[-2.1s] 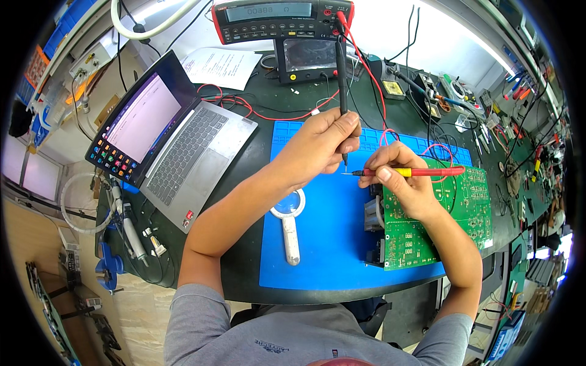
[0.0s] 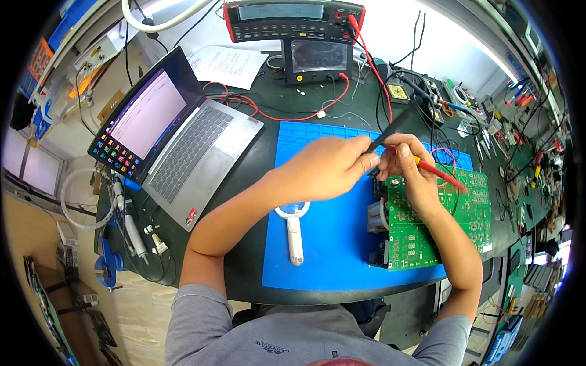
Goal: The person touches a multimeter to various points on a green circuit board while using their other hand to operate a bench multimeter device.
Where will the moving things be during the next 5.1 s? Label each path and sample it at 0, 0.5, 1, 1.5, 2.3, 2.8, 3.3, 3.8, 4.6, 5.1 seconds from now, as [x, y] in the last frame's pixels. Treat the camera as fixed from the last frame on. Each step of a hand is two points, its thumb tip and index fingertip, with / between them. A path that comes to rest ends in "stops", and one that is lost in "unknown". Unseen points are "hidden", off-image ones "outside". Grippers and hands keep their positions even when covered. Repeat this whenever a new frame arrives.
black multimeter probe: [386, 134] [389, 159] [388, 157] [365, 140] [381, 181] [385, 184] [378, 182] [381, 180] [412, 202] [414, 199]
red multimeter probe with yellow band: [430, 168] [423, 177] [422, 176] [441, 146] [459, 214] [457, 216] [456, 213] [454, 211] [452, 219] [454, 217]
left hand: [372, 161]/[359, 162] [366, 181]/[352, 176] [364, 184]/[350, 176] [370, 168]/[372, 167] [392, 221]/[395, 203] [395, 224]/[396, 204] [397, 232]/[399, 215] [396, 231]/[400, 214] [402, 237]/[406, 222] [404, 235]/[407, 219]
right hand: [400, 146]/[383, 147] [388, 158]/[377, 154] [389, 156]/[378, 154] [414, 138]/[396, 129] [428, 218]/[420, 225] [428, 218]/[421, 227] [427, 215]/[420, 225] [424, 216]/[417, 223] [421, 221]/[419, 231] [423, 219]/[419, 230]

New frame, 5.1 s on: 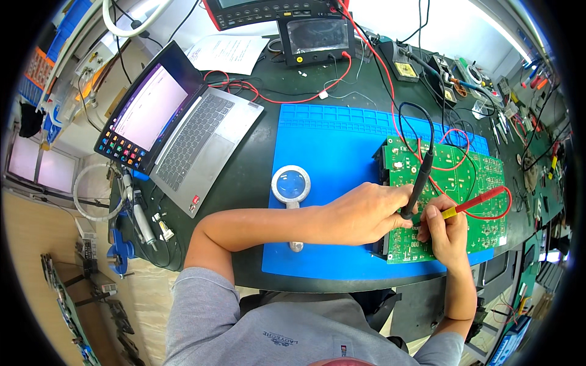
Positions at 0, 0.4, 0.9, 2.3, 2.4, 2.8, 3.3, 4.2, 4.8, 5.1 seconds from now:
black multimeter probe: [419, 185] [421, 183] [424, 182] [428, 183] [428, 183] [429, 183] [429, 183] [326, 90] [318, 95] [318, 95]
red multimeter probe with yellow band: [464, 207] [465, 206] [467, 208] [468, 210] [467, 211] [468, 211] [468, 211] [405, 145] [301, 67] [303, 65]
left hand: [407, 224]/[411, 207] [408, 223]/[412, 206] [407, 223]/[412, 202] [410, 223]/[413, 205] [410, 223]/[413, 204] [411, 223]/[413, 204] [410, 223]/[413, 204] [344, 120]/[341, 112] [335, 124]/[331, 118] [335, 124]/[332, 118]
right hand: [430, 208]/[426, 219] [430, 207]/[426, 219] [432, 207]/[430, 219] [432, 208]/[430, 220] [432, 208]/[430, 220] [431, 208]/[431, 221] [432, 209]/[431, 220] [382, 119]/[368, 83] [286, 44]/[286, 33] [287, 42]/[287, 31]

